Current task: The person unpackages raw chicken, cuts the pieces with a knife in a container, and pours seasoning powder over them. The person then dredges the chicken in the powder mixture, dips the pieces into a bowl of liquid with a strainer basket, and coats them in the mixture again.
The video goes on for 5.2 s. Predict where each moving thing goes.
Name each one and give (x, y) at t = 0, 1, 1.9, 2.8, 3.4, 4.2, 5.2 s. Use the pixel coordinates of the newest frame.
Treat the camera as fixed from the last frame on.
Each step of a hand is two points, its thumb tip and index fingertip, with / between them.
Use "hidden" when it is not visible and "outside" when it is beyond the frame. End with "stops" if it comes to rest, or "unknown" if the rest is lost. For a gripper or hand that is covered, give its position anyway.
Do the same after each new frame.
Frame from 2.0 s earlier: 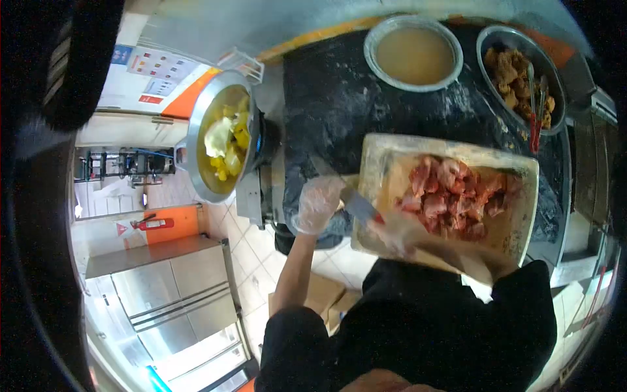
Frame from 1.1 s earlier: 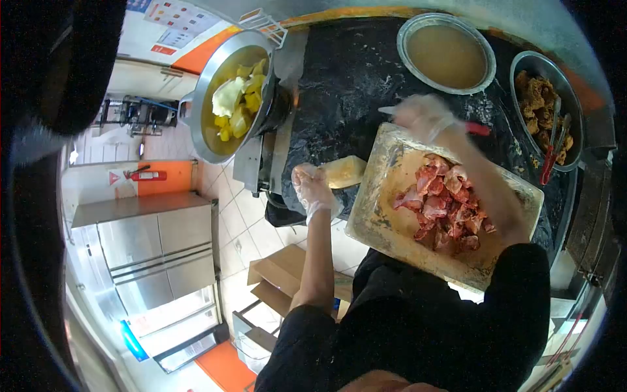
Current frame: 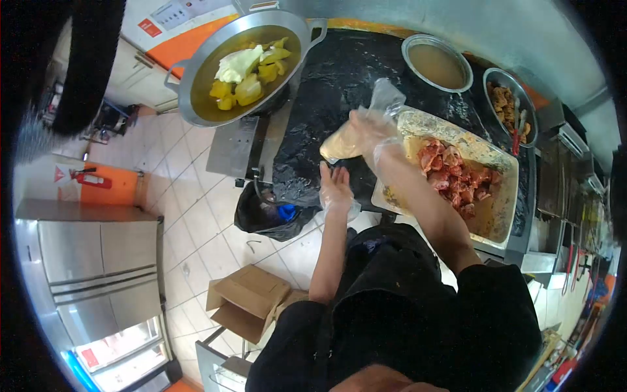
clear plastic seasoning bag: (353, 133) (493, 167) (520, 168) (501, 172) (463, 164) (470, 154) (483, 144)
left hand: (320, 166)/(331, 165) (503, 185)/(496, 155) (514, 162)/(515, 150) (514, 176)/(516, 172) (451, 146)/(451, 147) (423, 143)/(423, 144) (491, 124)/(491, 123)
right hand: (355, 114)/(358, 117) (476, 185)/(483, 169) (527, 163)/(531, 153) (496, 178)/(495, 165) (484, 178)/(483, 172) (507, 164)/(506, 160) (493, 168)/(484, 158)

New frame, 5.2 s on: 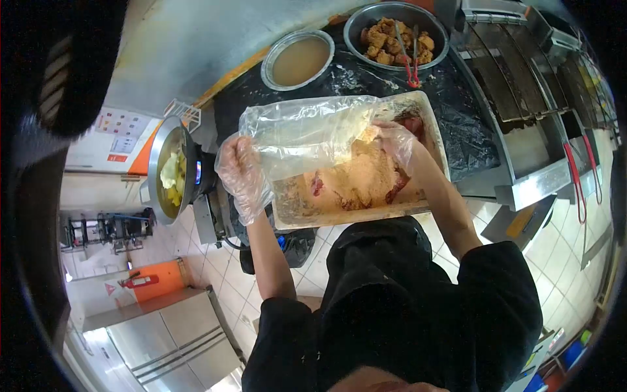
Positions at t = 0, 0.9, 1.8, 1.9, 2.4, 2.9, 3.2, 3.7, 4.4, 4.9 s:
clear plastic seasoning bag: (308, 132) (307, 158) (228, 257) (233, 258) (259, 251) hidden hidden hidden hidden hidden
left hand: (245, 141)/(246, 138) (259, 179)/(266, 178) (228, 269)/(232, 267) (236, 265)/(238, 266) (247, 270)/(249, 270) (201, 266)/(202, 263) (271, 209)/(268, 195) (338, 154)/(315, 144) (329, 131)/(322, 129) (333, 156)/(328, 154)
right hand: (378, 128)/(368, 122) (371, 134)/(366, 126) (227, 259)/(224, 244) (229, 263)/(224, 250) (257, 260)/(260, 255) (226, 263)/(230, 254) (332, 182)/(326, 166) (401, 140)/(403, 129) (367, 131)/(368, 130) (394, 149)/(390, 154)

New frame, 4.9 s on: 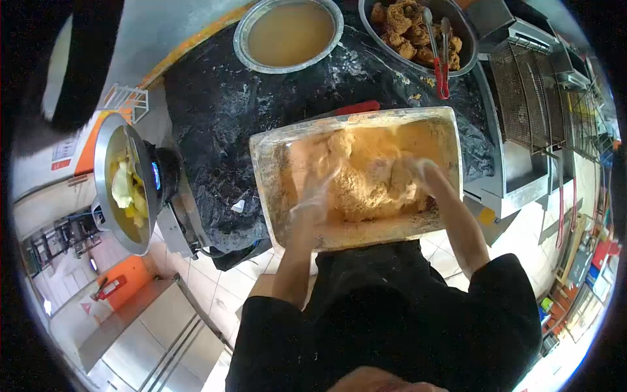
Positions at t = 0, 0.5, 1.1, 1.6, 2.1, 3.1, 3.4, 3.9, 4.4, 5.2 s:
pile of raw chicken pieces: (364, 181) (358, 180) (361, 173) (349, 176) (335, 177) (327, 177) (340, 175) (330, 172) (329, 185) (336, 176)
left hand: (340, 167)/(325, 158) (320, 154)/(304, 142) (339, 170)/(334, 159) (328, 191)/(316, 184) (338, 200)/(321, 189) (313, 185)/(302, 170) (323, 188)/(323, 174) (303, 174)/(292, 164) (293, 181)/(290, 165) (287, 136)/(278, 141)
right hand: (402, 158)/(393, 158) (369, 139)/(366, 128) (365, 169)/(367, 164) (397, 193)/(400, 180) (357, 191)/(358, 171) (355, 185)/(346, 162) (342, 173)/(349, 163) (370, 141)/(365, 132) (367, 149)/(356, 145) (355, 124)/(347, 127)

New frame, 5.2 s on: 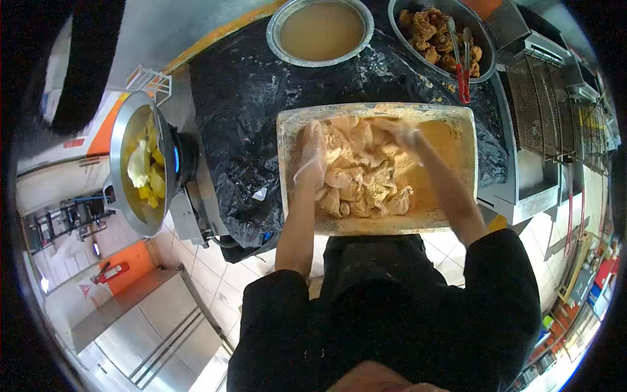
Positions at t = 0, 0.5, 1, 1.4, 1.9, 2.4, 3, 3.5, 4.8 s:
pile of raw chicken pieces: (361, 170) (352, 174) (342, 169) (350, 167) (352, 173) (346, 171) (346, 174) (351, 179) (358, 165)
left hand: (317, 125)/(306, 131) (342, 191)/(332, 187) (332, 171)/(308, 164) (323, 157)/(312, 151) (318, 151)/(309, 145) (333, 180)/(323, 163) (323, 171)/(317, 166) (336, 184)/(337, 167) (336, 182)/(337, 180)
right hand: (382, 120)/(373, 123) (413, 170)/(410, 164) (417, 150)/(407, 143) (367, 148)/(359, 143) (359, 142)/(353, 140) (370, 175)/(367, 161) (353, 176)/(352, 165) (350, 175)/(355, 155) (378, 95)/(377, 93)

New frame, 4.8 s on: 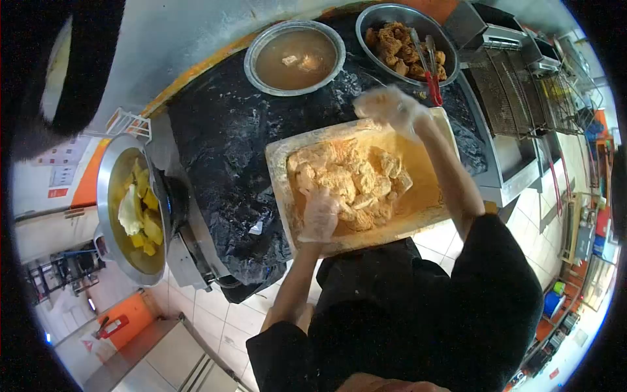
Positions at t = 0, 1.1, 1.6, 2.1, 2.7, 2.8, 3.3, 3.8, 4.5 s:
pile of raw chicken pieces: (351, 183) (343, 188) (349, 185) (339, 187) (341, 191) (339, 187) (334, 186) (345, 185) (346, 189)
left hand: (333, 203)/(334, 201) (313, 178)/(299, 171) (314, 181)/(310, 181) (309, 208)/(307, 197) (328, 193)/(323, 183) (330, 205)/(323, 199) (329, 204)/(320, 209) (323, 203)/(309, 198) (324, 197)/(313, 190)
right hand: (364, 112)/(361, 111) (359, 169)/(353, 155) (307, 61)/(308, 54) (403, 180)/(403, 175) (361, 185)/(355, 167) (354, 158)/(349, 143) (311, 61)/(313, 54) (360, 173)/(367, 156) (377, 180)/(379, 170)

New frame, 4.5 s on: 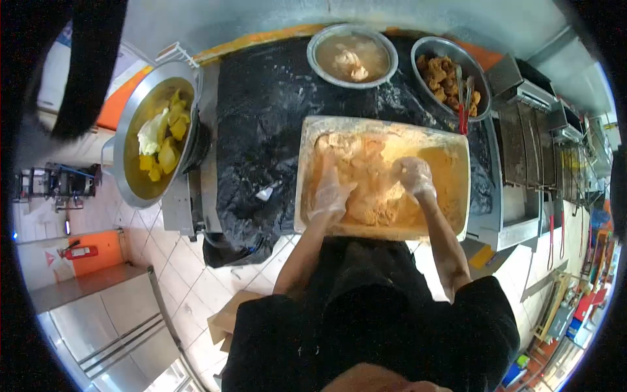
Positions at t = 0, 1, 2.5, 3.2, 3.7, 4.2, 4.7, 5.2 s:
pile of raw chicken pieces: (362, 181) (374, 135) (361, 173) (354, 54) (350, 58) (350, 58) (350, 58) (355, 63)
left hand: (342, 179)/(334, 170) (367, 148)/(356, 132) (333, 177)/(324, 170) (326, 208)/(322, 200) (334, 200)/(333, 196) (330, 203)/(329, 199) (330, 197)/(329, 193) (331, 197)/(330, 194)
right hand: (394, 177)/(398, 170) (382, 119)/(375, 100) (367, 172)/(368, 160) (348, 50)/(345, 44) (364, 39)/(354, 32) (353, 27)/(353, 27) (370, 30)/(353, 21) (386, 47)/(384, 46)

